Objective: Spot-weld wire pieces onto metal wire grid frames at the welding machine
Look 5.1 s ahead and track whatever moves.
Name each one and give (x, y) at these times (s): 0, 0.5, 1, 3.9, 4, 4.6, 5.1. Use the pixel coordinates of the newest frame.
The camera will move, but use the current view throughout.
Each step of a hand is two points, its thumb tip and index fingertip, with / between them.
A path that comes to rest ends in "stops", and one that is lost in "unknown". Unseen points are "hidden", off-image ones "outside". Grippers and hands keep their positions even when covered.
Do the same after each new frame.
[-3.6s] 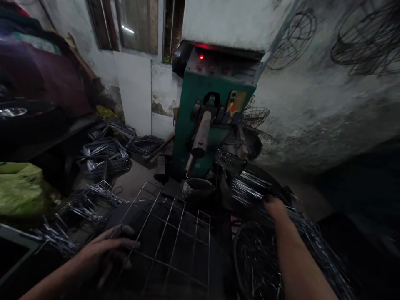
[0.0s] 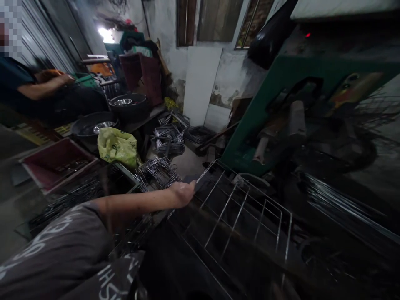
metal wire grid frame: (231, 225) (229, 227) (227, 228) (225, 214) (225, 218) (229, 210) (231, 203)

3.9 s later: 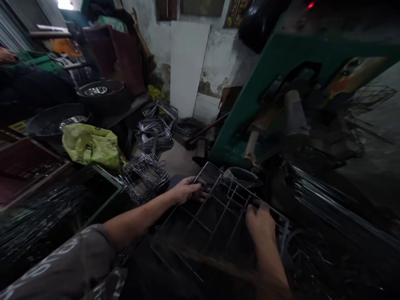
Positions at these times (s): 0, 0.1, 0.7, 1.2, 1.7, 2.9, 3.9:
metal wire grid frame: (216, 229) (215, 229) (220, 221) (223, 213) (223, 208) (229, 205) (239, 202)
left hand: (202, 185)/(203, 183) (201, 185)/(203, 184) (195, 187)/(197, 185) (188, 184)/(191, 182) (192, 175)/(194, 173) (202, 170)/(204, 168) (224, 169)/(225, 170)

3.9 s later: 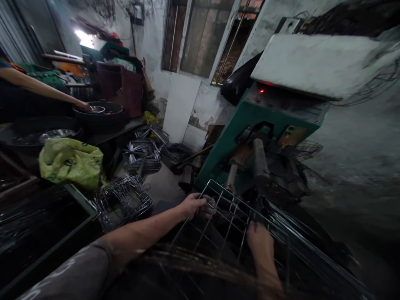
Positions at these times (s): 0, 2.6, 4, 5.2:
metal wire grid frame: (222, 233) (220, 255) (212, 250) (219, 233)
left hand: (209, 199)/(209, 199) (202, 211)/(202, 209) (202, 207)/(203, 205) (210, 196)/(211, 195)

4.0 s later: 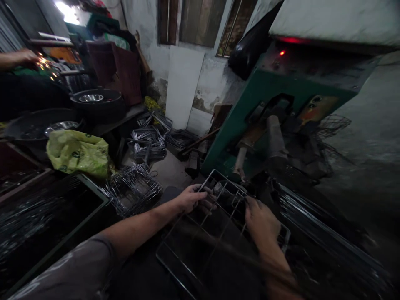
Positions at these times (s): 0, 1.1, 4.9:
metal wire grid frame: (219, 233) (226, 217) (218, 239)
left hand: (208, 193)/(209, 191) (216, 182)/(217, 181) (199, 201)/(200, 201)
right hand: (249, 204)/(246, 198) (258, 193)/(252, 187) outside/(237, 272)

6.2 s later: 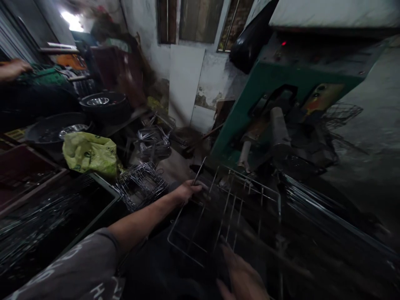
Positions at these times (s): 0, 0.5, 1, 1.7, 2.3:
metal wire grid frame: (225, 217) (232, 214) (234, 212) (242, 196) (244, 195)
left hand: (205, 186)/(206, 189) (206, 183)/(206, 185) (207, 181)/(208, 183) (215, 172)/(216, 173) (216, 172)/(217, 173)
right hand: (226, 280)/(217, 247) (225, 274)/(217, 242) (229, 268)/(222, 238) (238, 247)/(233, 221) (241, 245)/(234, 220)

